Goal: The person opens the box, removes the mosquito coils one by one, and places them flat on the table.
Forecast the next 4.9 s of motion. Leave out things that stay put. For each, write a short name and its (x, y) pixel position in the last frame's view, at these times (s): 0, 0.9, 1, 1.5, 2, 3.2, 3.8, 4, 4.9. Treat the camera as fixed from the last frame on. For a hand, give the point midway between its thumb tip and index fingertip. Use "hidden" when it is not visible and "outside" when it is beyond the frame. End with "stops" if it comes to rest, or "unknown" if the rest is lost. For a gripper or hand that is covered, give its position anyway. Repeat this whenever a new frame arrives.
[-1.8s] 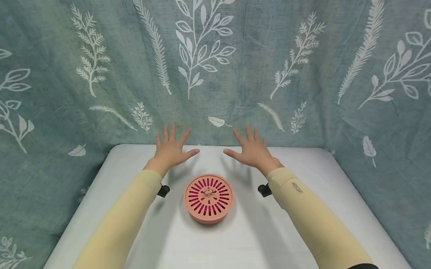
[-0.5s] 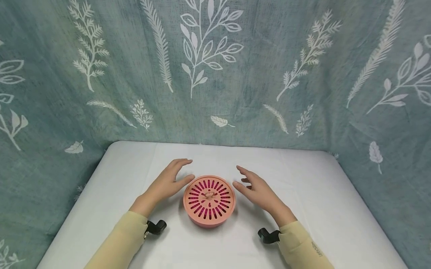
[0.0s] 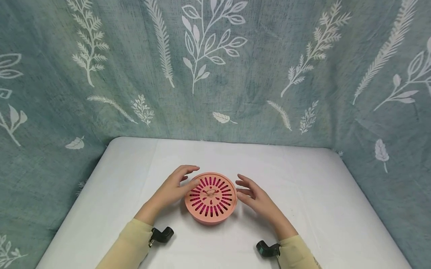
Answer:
peach slotted round lid: (211, 197) (211, 197) (211, 197) (213, 196) (213, 196) (190, 179) (166, 178) (160, 179) (144, 189)
left hand: (205, 173) (218, 182) (219, 183) (221, 186) (221, 189) (196, 171) (174, 170) (168, 170) (153, 180)
right hand: (241, 182) (235, 198) stops

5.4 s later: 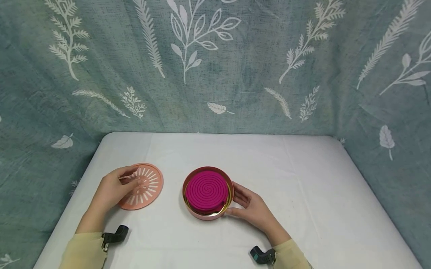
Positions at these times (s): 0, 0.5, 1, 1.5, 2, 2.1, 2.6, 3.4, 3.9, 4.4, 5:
left hand: (148, 172) (171, 174) (193, 186) (197, 190) stops

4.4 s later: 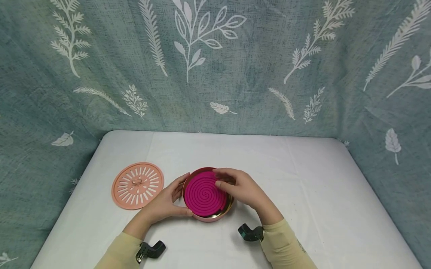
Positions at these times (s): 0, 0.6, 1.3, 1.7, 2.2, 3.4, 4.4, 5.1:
magenta mosquito coil: (205, 194) (205, 194) (206, 194) (207, 194) (209, 190) (244, 160) (249, 155) (247, 156)
right hand: (220, 176) (220, 177) (220, 180) (222, 181) (226, 176) (262, 155) stops

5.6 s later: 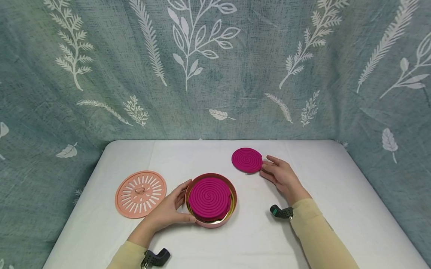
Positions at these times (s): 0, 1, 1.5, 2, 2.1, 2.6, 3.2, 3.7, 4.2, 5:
right hand: (269, 159) (270, 161) (262, 161) (255, 165) (252, 166) (239, 169) (225, 172) (220, 174) stops

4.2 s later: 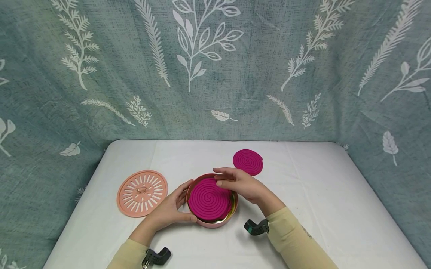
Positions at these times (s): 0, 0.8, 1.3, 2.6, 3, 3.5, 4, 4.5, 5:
magenta mosquito coil: (209, 199) (209, 199) (209, 200) (210, 200) (210, 200) (213, 199) (217, 189) (227, 179) (240, 173)
right hand: (220, 175) (221, 174) (223, 173) (223, 185) (224, 185) (227, 183) (233, 176) (245, 168) (258, 164)

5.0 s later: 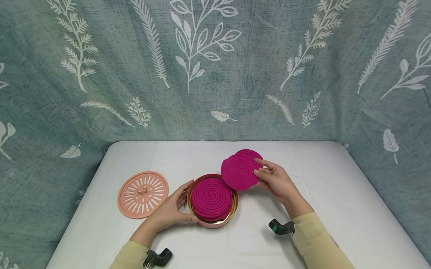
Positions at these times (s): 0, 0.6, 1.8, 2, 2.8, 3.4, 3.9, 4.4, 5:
magenta mosquito coil: (240, 173) (257, 167) (281, 160) (282, 163) stops
right hand: (258, 164) (275, 161) (299, 159) (300, 160) (299, 161) (303, 162) (306, 164) (298, 160) (278, 161)

